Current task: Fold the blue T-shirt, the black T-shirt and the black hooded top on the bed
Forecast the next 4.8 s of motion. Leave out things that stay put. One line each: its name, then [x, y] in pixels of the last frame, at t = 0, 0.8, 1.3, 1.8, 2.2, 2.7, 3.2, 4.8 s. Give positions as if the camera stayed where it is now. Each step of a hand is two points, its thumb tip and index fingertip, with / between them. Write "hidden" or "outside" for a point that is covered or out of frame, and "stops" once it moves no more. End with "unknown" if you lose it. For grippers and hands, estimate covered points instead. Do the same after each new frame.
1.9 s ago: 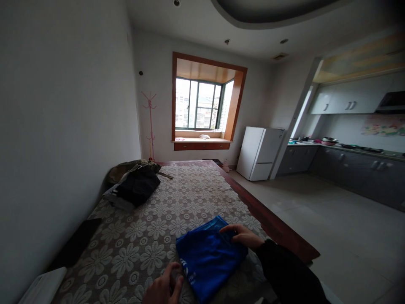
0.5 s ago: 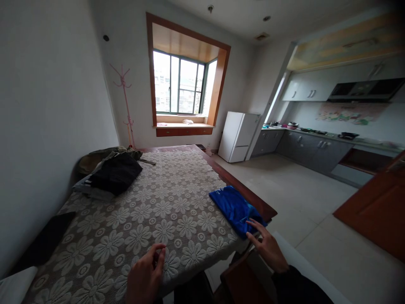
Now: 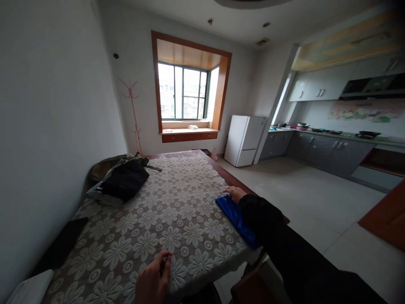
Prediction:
black T-shirt with PAWS print: [126, 179] [126, 179] [126, 179] [132, 173] [145, 233] [150, 242] [183, 255] hidden
left hand: [167, 259]/[172, 259] [165, 260]/[166, 246] [138, 188]/[136, 200] [139, 168]/[136, 178] [161, 271]/[153, 296] [150, 271]/[151, 260] [153, 275]/[161, 254] unknown
right hand: [232, 197]/[225, 196] [219, 195]/[216, 189] [217, 197]/[215, 191] [217, 197]/[215, 191] [217, 197]/[216, 191] [180, 274]/[174, 248] [219, 241]/[213, 233] unknown

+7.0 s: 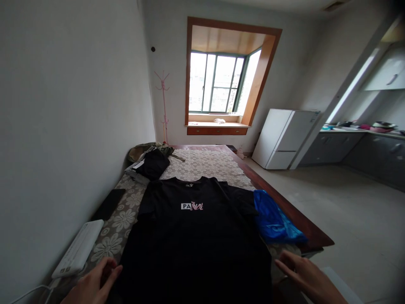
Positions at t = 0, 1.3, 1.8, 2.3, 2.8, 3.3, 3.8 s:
black T-shirt with PAWS print: [193, 241] [193, 241] [193, 241] [192, 225] [193, 228] [193, 230] [196, 231]
right hand: [271, 263]/[280, 272] [174, 192]/[172, 187] [177, 200]/[175, 191] [157, 185]/[156, 181] [157, 185]/[152, 184] [156, 186]/[152, 184] [154, 210]/[148, 198]

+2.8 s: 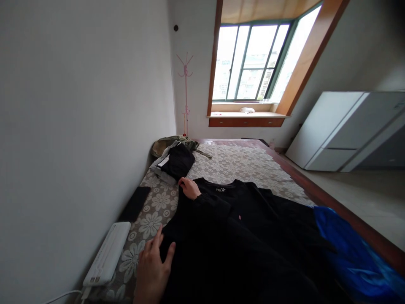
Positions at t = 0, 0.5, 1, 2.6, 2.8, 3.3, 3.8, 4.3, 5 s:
black T-shirt with PAWS print: [228, 245] [227, 248] [231, 250] [231, 250] [232, 250] [234, 252] [230, 246] [220, 241] [217, 244]
left hand: [171, 244]/[164, 228] [167, 246]/[168, 234] [189, 235]/[183, 214] [200, 208]/[197, 195] unknown
right hand: [183, 187]/[178, 185] [183, 188]/[178, 185] [182, 217]/[174, 202] [307, 222]/[297, 208] [308, 223]/[296, 209] [308, 224]/[292, 198] [282, 201]/[265, 189] [265, 194]/[258, 192] [258, 192]/[256, 192]

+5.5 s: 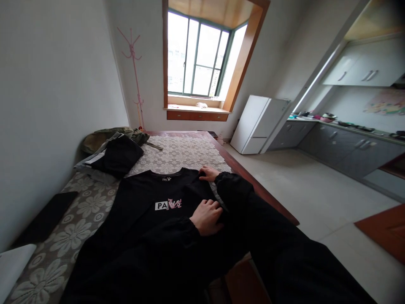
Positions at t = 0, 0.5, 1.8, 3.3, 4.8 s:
left hand: [223, 224]/[220, 215] [226, 213]/[225, 212] [225, 220]/[225, 211] [206, 211]/[209, 207] [145, 185]/[143, 178]
right hand: [200, 179]/[199, 175] [203, 175]/[200, 175] [201, 174]/[200, 174] [206, 177]/[201, 171] [194, 183]/[198, 173]

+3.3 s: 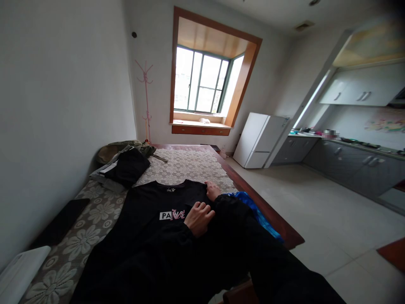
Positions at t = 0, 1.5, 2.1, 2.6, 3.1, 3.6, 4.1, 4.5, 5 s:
left hand: [208, 223]/[211, 219] [152, 195]/[149, 188] [145, 196]/[137, 189] [156, 182]/[155, 181] [157, 180]/[159, 178] [167, 186]/[163, 179] [170, 187]/[163, 179] [169, 187]/[163, 179] [167, 184]/[163, 177]
right hand: [208, 190]/[204, 183] [197, 195]/[201, 185] [195, 195]/[202, 188] [188, 180]/[189, 180] [189, 180]/[189, 177] [181, 184]/[187, 176] stops

